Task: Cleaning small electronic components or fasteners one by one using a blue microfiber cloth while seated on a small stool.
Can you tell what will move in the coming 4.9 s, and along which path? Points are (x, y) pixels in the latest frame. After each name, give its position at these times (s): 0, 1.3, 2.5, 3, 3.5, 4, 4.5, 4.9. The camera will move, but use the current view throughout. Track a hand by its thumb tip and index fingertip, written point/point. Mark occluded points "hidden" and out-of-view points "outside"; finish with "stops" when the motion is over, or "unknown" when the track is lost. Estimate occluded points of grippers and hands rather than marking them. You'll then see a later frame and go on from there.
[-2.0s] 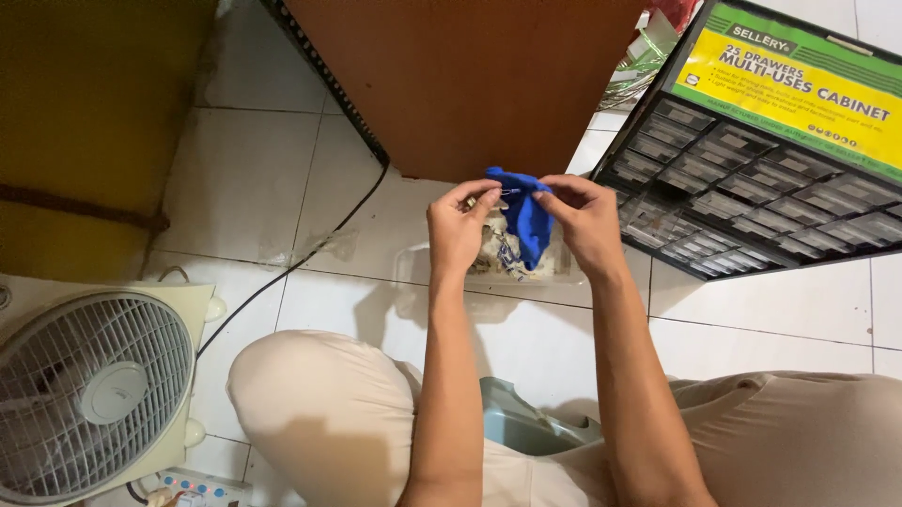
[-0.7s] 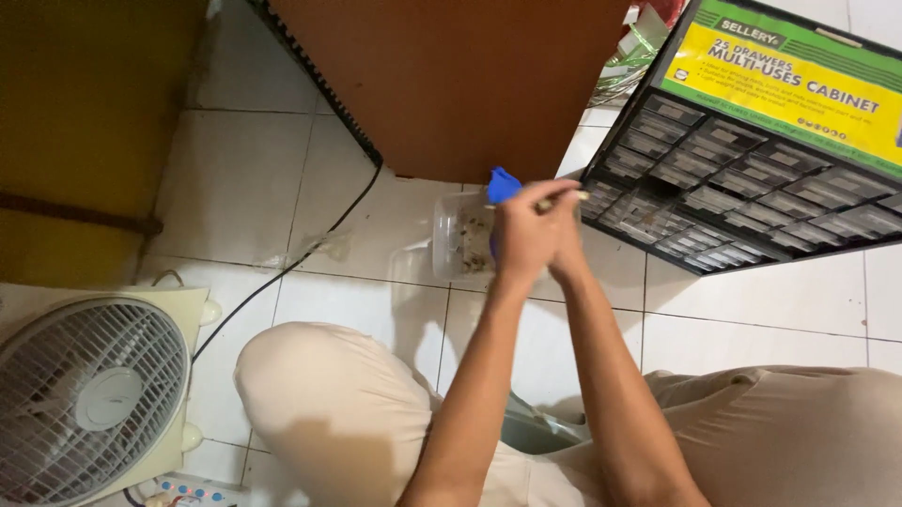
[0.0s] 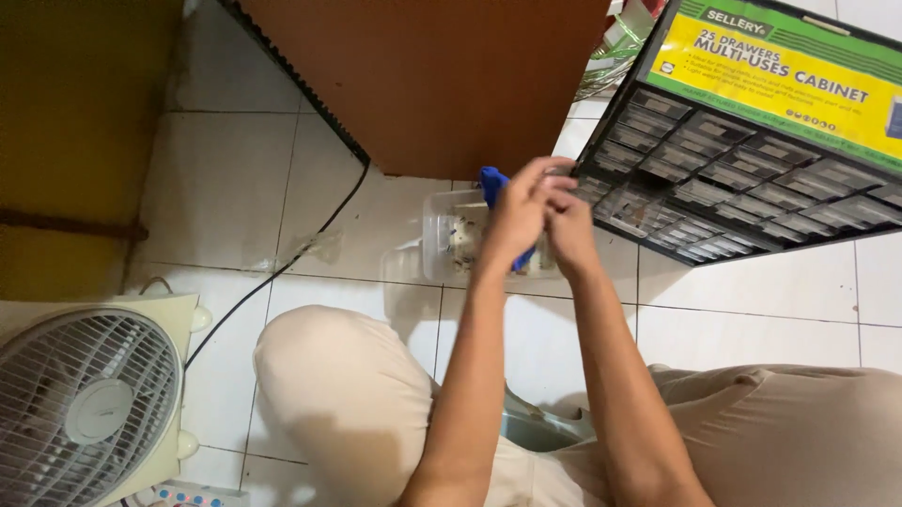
blue microfiber cloth: (496, 194) (518, 216) (523, 234) (508, 228) (509, 232) (554, 206) (537, 189) (527, 182)
small metal-tipped electronic component: hidden hidden (502, 194) (492, 190) (512, 186) (536, 180) hidden hidden
left hand: (548, 184)/(576, 164) (493, 192)/(498, 194) (509, 202)/(500, 192) (494, 196)/(480, 190) (493, 207)/(487, 185) (545, 146)/(534, 191) (517, 168)/(520, 167) (501, 158)/(501, 149)
right hand: (537, 211)/(529, 205) (522, 203)/(525, 187) (512, 199)/(514, 189) (502, 192)/(502, 183) (507, 201)/(503, 188) (564, 169)/(562, 158) (535, 161)/(531, 145) (521, 144)/(522, 129)

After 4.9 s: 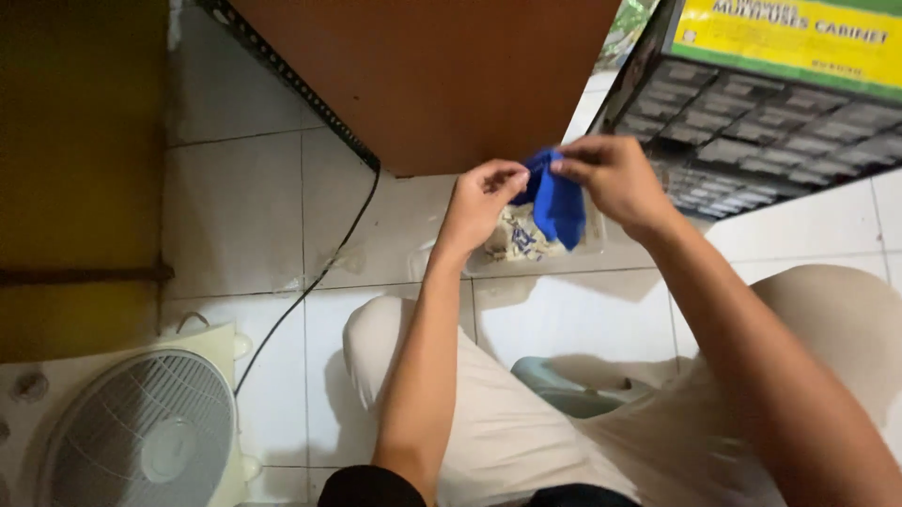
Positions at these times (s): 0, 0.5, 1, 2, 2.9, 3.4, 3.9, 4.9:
blue microfiber cloth: (555, 199) (550, 189) (543, 217) (552, 238) (546, 231) (545, 232) (539, 236) (538, 226)
left hand: (528, 176)/(527, 167) (488, 176)/(488, 171) (524, 192)/(524, 186) (535, 209)/(535, 201) (536, 204)/(532, 187) (532, 206)/(534, 194) (536, 205)/(526, 187) (536, 200)/(528, 190)
right hand: (550, 165)/(550, 150) (569, 160)/(569, 150) (555, 184)/(548, 172) (555, 207)/(552, 196) (553, 200)/(553, 189) (548, 200)/(547, 188) (539, 209)/(539, 195) (542, 206)/(540, 194)

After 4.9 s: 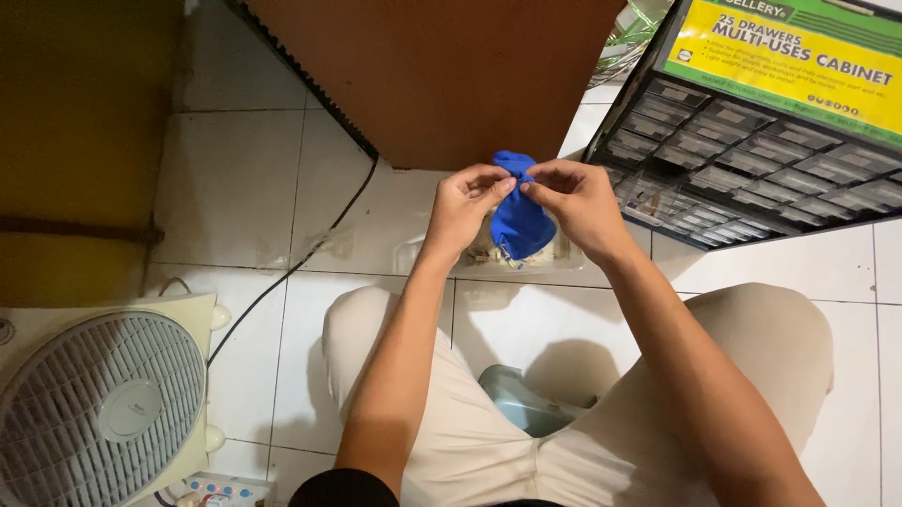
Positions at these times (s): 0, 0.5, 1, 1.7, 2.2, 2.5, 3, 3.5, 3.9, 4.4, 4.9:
blue microfiber cloth: (520, 210) (522, 210) (516, 214) (533, 208) (543, 198) (548, 201) (539, 198) (544, 196) (539, 200) (533, 202) (532, 204)
left hand: (517, 182)/(510, 173) (511, 183)/(511, 185) (505, 182)/(506, 187) (516, 181)/(516, 180) (520, 178)/(524, 172) (535, 185)/(535, 166) (513, 171)/(516, 162) (517, 174)/(518, 160) (517, 178)/(522, 162) (519, 181)/(522, 167) (518, 175)/(517, 156)
right hand: (524, 189)/(522, 176) (522, 187)/(520, 176) (521, 189)/(520, 175) (534, 185)/(533, 172) (547, 179)/(545, 169) (551, 179)/(552, 167) (539, 179)/(539, 168) (550, 175)/(549, 162) (542, 177)/(544, 165) (535, 182)/(535, 170) (535, 180)/(533, 167)

